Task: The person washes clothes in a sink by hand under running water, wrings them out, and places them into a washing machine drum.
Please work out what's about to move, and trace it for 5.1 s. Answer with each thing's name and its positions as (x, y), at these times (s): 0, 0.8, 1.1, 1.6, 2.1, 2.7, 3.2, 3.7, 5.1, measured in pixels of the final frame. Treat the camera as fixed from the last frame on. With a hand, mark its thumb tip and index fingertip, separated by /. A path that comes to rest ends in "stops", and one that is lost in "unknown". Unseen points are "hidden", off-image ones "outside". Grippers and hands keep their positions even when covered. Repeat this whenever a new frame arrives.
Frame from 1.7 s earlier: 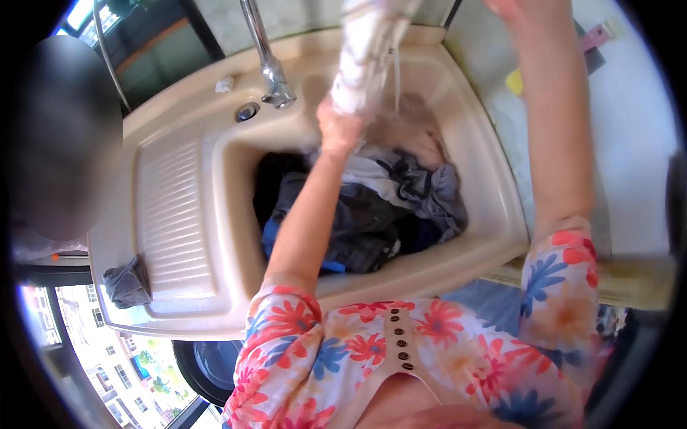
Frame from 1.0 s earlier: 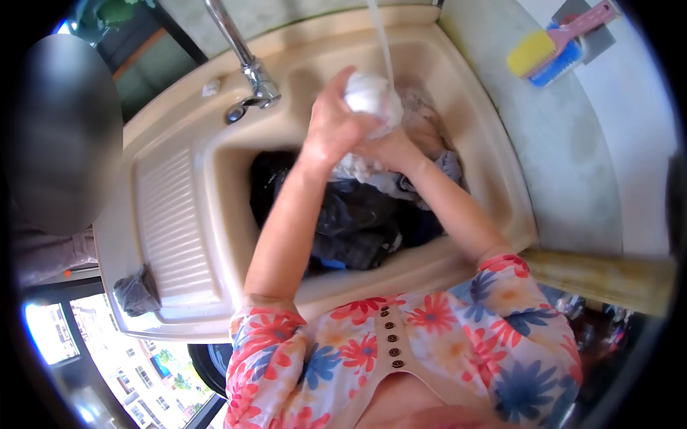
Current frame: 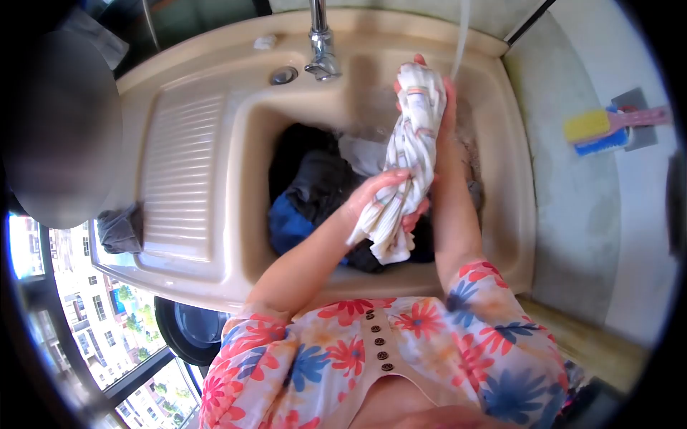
white patterned cloth: (408, 156) (407, 166) (404, 154) (383, 124) (383, 157) (414, 162) (382, 167) (359, 143) hidden
left hand: (411, 172)/(436, 177) (388, 162)/(421, 173) (416, 176)/(400, 162) (409, 163)/(396, 142) (325, 112)/(358, 119) (465, 221)/(465, 217) (438, 202)/(452, 192) (327, 167)/(340, 155) (214, 269)/(218, 266)
right hand: (443, 82)/(408, 65) (466, 93)/(427, 66) (409, 104)/(412, 97) (389, 113)/(379, 98) (402, 200)/(413, 197) (401, 122)/(401, 115) (370, 137)/(372, 128) (411, 55)/(400, 56) (206, 201)/(204, 198)

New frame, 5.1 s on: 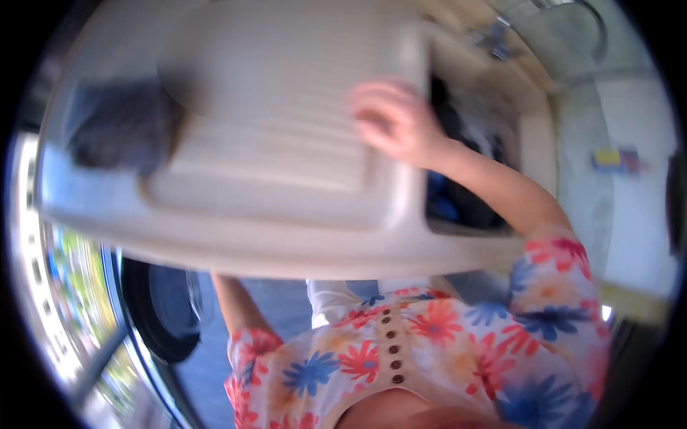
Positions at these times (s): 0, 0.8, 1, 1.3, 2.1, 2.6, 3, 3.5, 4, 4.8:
grey underwear with black trim: (530, 198) (530, 198) (530, 198) (530, 198) (418, 185) (416, 89) (391, 88) (379, 71) (383, 99) (395, 96)
chrome faucet lever: (488, 43) (374, 6) (330, 1) outside outside stops
pale pink garment: (536, 160) (536, 160) (536, 160) (536, 160) (436, 118) (456, 156) (484, 103) stops
left hand: (203, 234)/(209, 229) (304, 50)/(290, 43) (328, 2)/outside outside (429, 130)/(431, 116) (426, 187)/(417, 176) (409, 82)/(404, 65) (372, 57)/(387, 62) (384, 93)/(379, 72) (376, 82)/(372, 58)
right hand: (368, 123)/(369, 116) (442, 129)/(442, 124) (436, 138)/(441, 128) (417, 129)/(423, 124) (446, 171)/(444, 157) (466, 74)/(459, 55) (402, 108)/(405, 98) (379, 63)/(387, 61) (415, 95)/(424, 91) (441, 86)/(443, 89)

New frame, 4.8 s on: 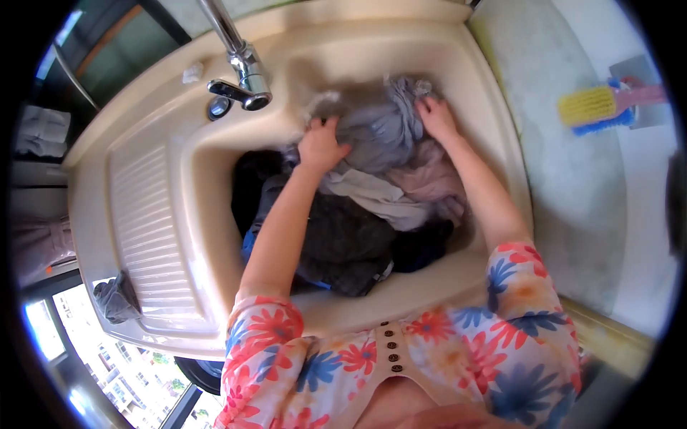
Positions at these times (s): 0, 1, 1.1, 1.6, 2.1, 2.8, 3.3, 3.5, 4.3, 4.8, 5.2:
grey underwear with black trim: (381, 127) (369, 129) (364, 129) (370, 117) (366, 125) (377, 115) (386, 112) (383, 112) (385, 128) (370, 158) (380, 172)
left hand: (345, 144)/(333, 119) (332, 117)/(341, 114) (329, 109)/(345, 109) (349, 128)/(332, 100) (340, 132)/(335, 120) (342, 137)/(323, 123) (326, 128)/(319, 121) (316, 117)/(315, 114) (310, 142)/(296, 138) (273, 129)/(279, 121) (279, 124)/(299, 124)
right hand: (416, 104)/(422, 103) (399, 113)/(396, 109) (373, 132)/(374, 127) (407, 102)/(409, 86) (394, 116)/(396, 102) (407, 106)/(418, 102) (396, 134)/(408, 132) (389, 139)/(394, 134) (407, 138)/(418, 135) (447, 118)/(444, 112) (433, 124)/(432, 125)

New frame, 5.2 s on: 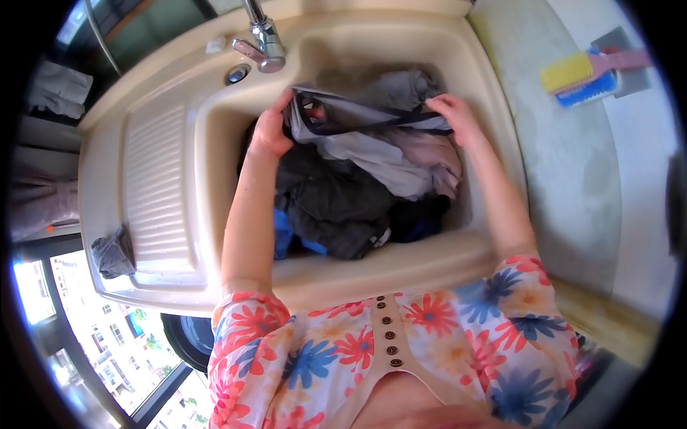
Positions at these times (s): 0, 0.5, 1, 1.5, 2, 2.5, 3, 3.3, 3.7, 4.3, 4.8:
grey underwear with black trim: (370, 109) (371, 113) (377, 109) (369, 109) (367, 99) (366, 100) (364, 103) (364, 105) (369, 116) (361, 89) (380, 93)
left hand: (290, 92)/(308, 93) (298, 89)/(323, 89) (292, 89)/(316, 83) (281, 86)/(305, 77) (275, 88)/(299, 80) (271, 88)/(293, 79) (267, 88)/(288, 77) (274, 89)/(297, 79) (296, 91)/(316, 77) (352, 45)/(360, 34) (368, 104)/(361, 80)
right hand: (431, 104)/(431, 106) (442, 139)/(447, 135) (463, 112)/(455, 99) (449, 119)/(453, 117) (462, 84)/(463, 77) (465, 84)/(464, 74) (463, 104)/(460, 90) (457, 90)/(452, 80) (427, 103)/(413, 93) (358, 75)/(360, 36) (382, 97)/(375, 70)

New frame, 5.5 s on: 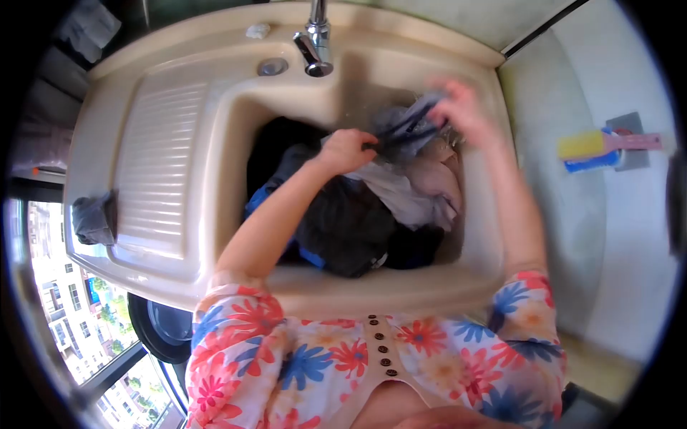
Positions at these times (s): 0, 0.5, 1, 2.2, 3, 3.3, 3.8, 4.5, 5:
grey underwear with black trim: (408, 127) (492, 46) (408, 127) (409, 117) (393, 120) (424, 106) (451, 68) (370, 151) (331, 202)
left hand: (373, 156)/(374, 144) (328, 197)/(334, 182) (325, 195)/(331, 183) (321, 196)/(326, 185) (321, 197)/(327, 185) (334, 187)/(334, 158) (378, 126)/(379, 104) (397, 127)/(414, 108) (316, 144)/(354, 154)

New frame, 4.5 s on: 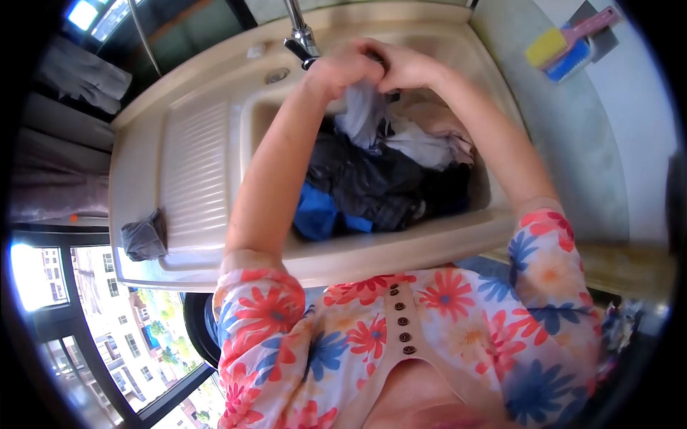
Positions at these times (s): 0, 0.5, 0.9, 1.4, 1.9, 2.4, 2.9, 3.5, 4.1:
grey underwear with black trim: (365, 105) (348, 157) (363, 110) (356, 100) (361, 134) (370, 123) (374, 127) (360, 130) (225, 188)
left hand: (377, 78)/(388, 63) (327, 121)/(362, 122) (341, 117)/(359, 106) (333, 101)/(353, 85) (379, 133)/(353, 135) (347, 112)/(384, 109) (389, 127)/(391, 124) (382, 146)/(350, 138) (160, 232)/(149, 200)
right hand: (379, 86)/(352, 48) (355, 158)/(343, 146) (379, 87)/(364, 67) (385, 63)/(344, 61) (348, 113)/(356, 108) (396, 69)/(349, 69) (343, 102)/(351, 103) (349, 113)/(351, 114) (242, 116)/(226, 109)

